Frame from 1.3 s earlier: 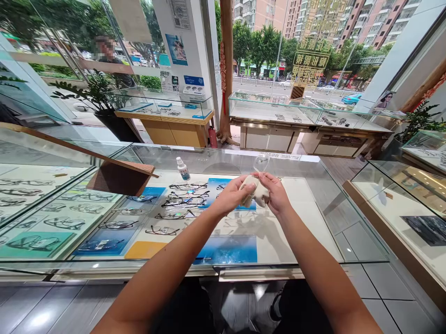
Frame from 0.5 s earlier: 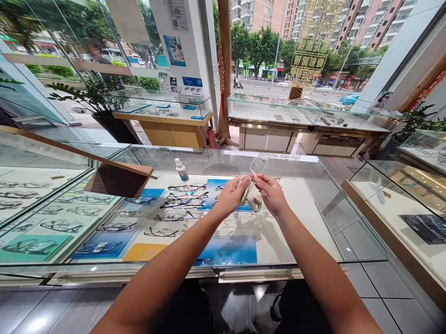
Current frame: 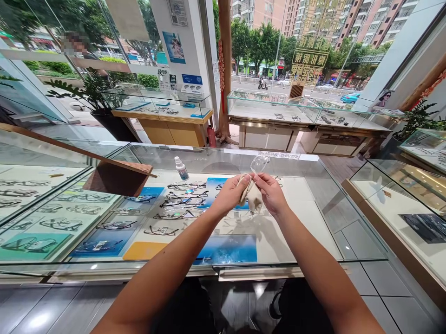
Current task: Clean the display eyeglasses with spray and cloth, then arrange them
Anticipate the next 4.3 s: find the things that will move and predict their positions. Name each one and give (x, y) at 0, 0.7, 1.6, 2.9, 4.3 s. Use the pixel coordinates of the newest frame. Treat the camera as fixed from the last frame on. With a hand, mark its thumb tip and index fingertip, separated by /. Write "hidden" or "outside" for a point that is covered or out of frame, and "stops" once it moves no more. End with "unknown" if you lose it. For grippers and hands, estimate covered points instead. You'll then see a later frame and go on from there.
clear-framed eyeglasses: (253, 173) (249, 186) (244, 177) stops
beige cleaning cloth: (252, 195) (240, 178) (241, 179) stops
left hand: (252, 176)/(257, 179) (236, 163)/(246, 168) (246, 173)/(247, 173) (247, 176)/(246, 171) (249, 176)/(251, 170)
right hand: (255, 177)/(252, 177) (252, 180)/(248, 183) (245, 189)/(242, 188) (246, 187)/(242, 187) (246, 187)/(246, 191)

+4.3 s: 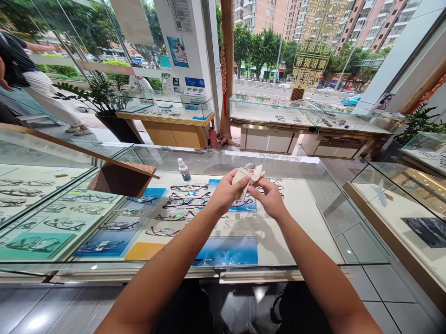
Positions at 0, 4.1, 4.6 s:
clear-framed eyeglasses: (248, 181) (258, 178) (259, 173)
beige cleaning cloth: (245, 180) (252, 182) (258, 179)
right hand: (248, 189)/(248, 193) (255, 183)/(260, 191) (259, 180)/(261, 188)

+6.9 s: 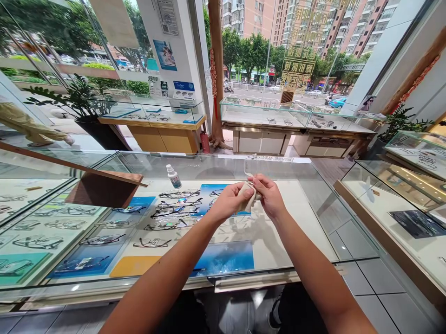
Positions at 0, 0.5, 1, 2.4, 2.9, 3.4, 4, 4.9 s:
clear-framed eyeglasses: (249, 176) (252, 176) (252, 175) (252, 174) (265, 166) (261, 167) (245, 178) (239, 169)
beige cleaning cloth: (249, 193) (248, 197) (249, 199) (247, 200) (240, 194) (216, 166) (220, 178) (220, 178)
left hand: (256, 189)/(255, 195) (252, 183)/(255, 186) (253, 184)/(255, 187) (254, 186)/(257, 186) (241, 175)/(245, 182) (215, 166)/(209, 160) (249, 188)/(239, 161) (235, 174)/(217, 161)
right hand: (254, 180)/(250, 181) (255, 180)/(252, 185) (253, 181)/(251, 184) (256, 178)/(252, 180) (267, 173)/(263, 176) (264, 174)/(261, 178) (257, 180)/(255, 188) (259, 179)/(268, 168)

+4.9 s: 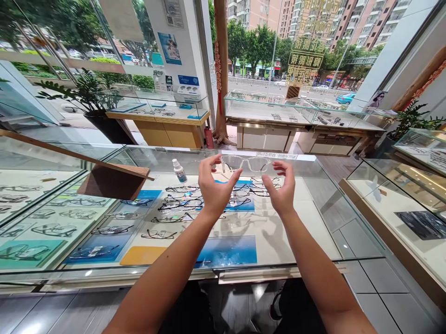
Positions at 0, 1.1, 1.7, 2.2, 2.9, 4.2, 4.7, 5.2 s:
clear-framed eyeglasses: (245, 164) (247, 165) (248, 166) (248, 166) (253, 174) stops
left hand: (241, 169)/(223, 156) (242, 171)/(224, 159) (244, 172)/(225, 158) (243, 171)/(223, 157) (249, 177)/(236, 158) (252, 180)/(252, 180) (256, 184)/(258, 183) (254, 180)/(252, 182)
right hand: (265, 175)/(274, 164) (262, 176)/(272, 164) (266, 174)/(271, 165) (270, 169)/(266, 167) (277, 166)/(268, 173) (260, 176)/(262, 178) (257, 179)/(260, 180) (257, 179)/(257, 187)

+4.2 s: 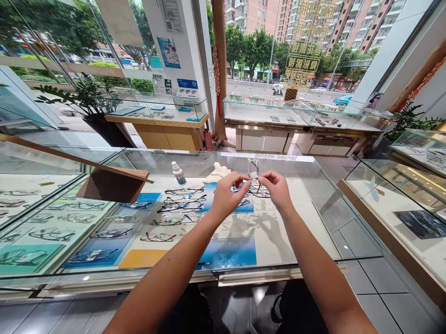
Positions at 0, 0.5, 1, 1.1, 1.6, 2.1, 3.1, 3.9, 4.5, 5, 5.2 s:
clear-framed eyeglasses: (252, 176) (250, 175) (251, 176) (253, 178) (267, 202) (268, 208) (267, 205) (264, 206) stops
dark thin-framed eyeglasses: (262, 180) (262, 180) (262, 180) (262, 180) (262, 180) (262, 180) (265, 182) (253, 184) (252, 181) stops
small price tag: hidden hidden hidden hidden hidden hidden hidden (252, 182) (251, 180) (246, 178) (243, 177)
left hand: (250, 181)/(250, 181) (254, 185)/(257, 184) (252, 181)/(250, 183) (254, 182)/(252, 185) (267, 203)/(265, 205) (269, 210)/(268, 209) (268, 205)/(267, 206) (261, 185)/(263, 188) (249, 178)/(253, 181) (254, 181)/(251, 180) (253, 180)/(249, 179)
right hand: (259, 178)/(260, 180) (255, 180)/(258, 181) (255, 180)/(255, 188) (259, 177)/(259, 187) (281, 164)/(279, 178) (259, 180)/(266, 197) (273, 175)/(275, 193) (267, 175)/(256, 181) (266, 175)/(255, 180) (262, 176)/(255, 179) (259, 177)/(258, 176)

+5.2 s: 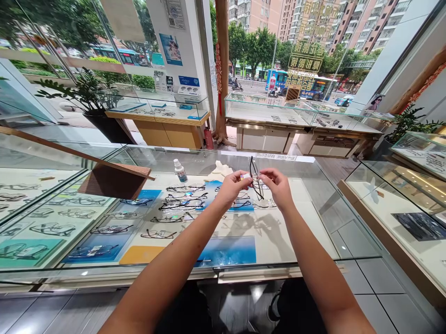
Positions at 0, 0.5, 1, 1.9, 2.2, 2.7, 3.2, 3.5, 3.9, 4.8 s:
dark thin-framed eyeglasses: (256, 179) (258, 180) (261, 183) (260, 176) (262, 176) (263, 177) (274, 172) (278, 174) (274, 174) (270, 176)
small spray bottle: (180, 171) (180, 171) (180, 171) (180, 171) (180, 171) (180, 171) (180, 171) (179, 170) (178, 170) (229, 172)
small price tag: (245, 176) (244, 173) (232, 165) hidden hidden hidden hidden hidden hidden hidden
left hand: (255, 179)/(251, 178) (252, 178)/(251, 177) (235, 168)/(234, 165) (255, 186)/(259, 180) (252, 187)/(261, 180) (257, 188)/(258, 183) (255, 185)/(252, 183) (200, 160)/(192, 149) (187, 171)/(180, 166) (219, 157)/(235, 174)
right hand: (261, 176)/(259, 175) (259, 181)/(260, 183) (262, 182)/(265, 185) (264, 176)/(264, 178) (265, 175)/(265, 178) (265, 175)/(265, 178) (278, 169)/(278, 171) (281, 169)/(282, 169) (275, 172)/(276, 173) (270, 173)/(269, 174)

